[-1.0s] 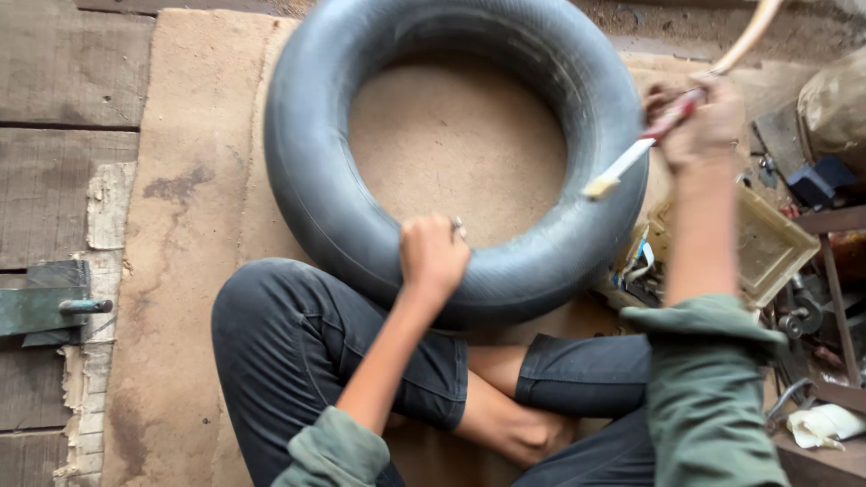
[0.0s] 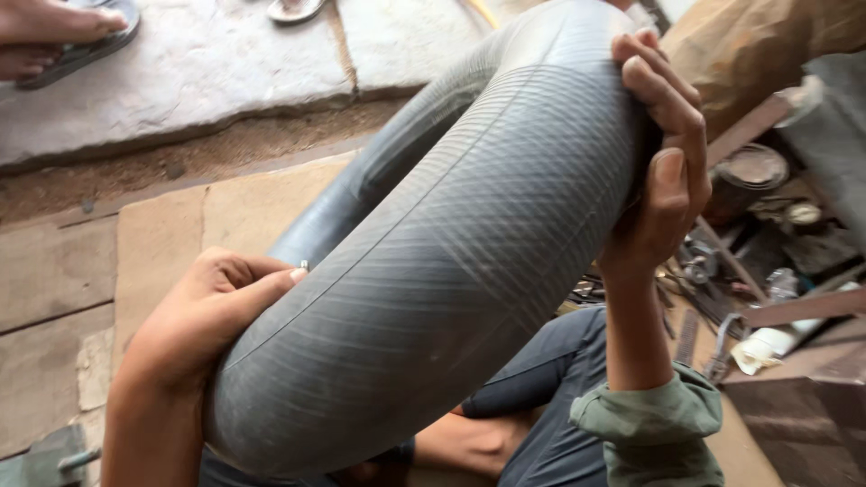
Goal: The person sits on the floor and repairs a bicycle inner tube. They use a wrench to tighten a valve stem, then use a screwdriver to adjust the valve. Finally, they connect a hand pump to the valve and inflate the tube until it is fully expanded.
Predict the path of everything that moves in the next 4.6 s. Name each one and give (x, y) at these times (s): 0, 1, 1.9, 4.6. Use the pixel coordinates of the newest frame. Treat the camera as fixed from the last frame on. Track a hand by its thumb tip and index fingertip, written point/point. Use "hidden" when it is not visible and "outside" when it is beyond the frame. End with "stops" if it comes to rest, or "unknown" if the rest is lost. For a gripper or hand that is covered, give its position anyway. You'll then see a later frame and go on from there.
inflated dark grey inner tube: (433, 243) (427, 271) (353, 134) hidden
left hand: (303, 283)/(315, 294) (302, 274)/(301, 288) (374, 168)/outside unknown
right hand: (675, 155)/(631, 77) (629, 238)/(609, 194) (367, 160)/outside (600, 383)/(606, 384)

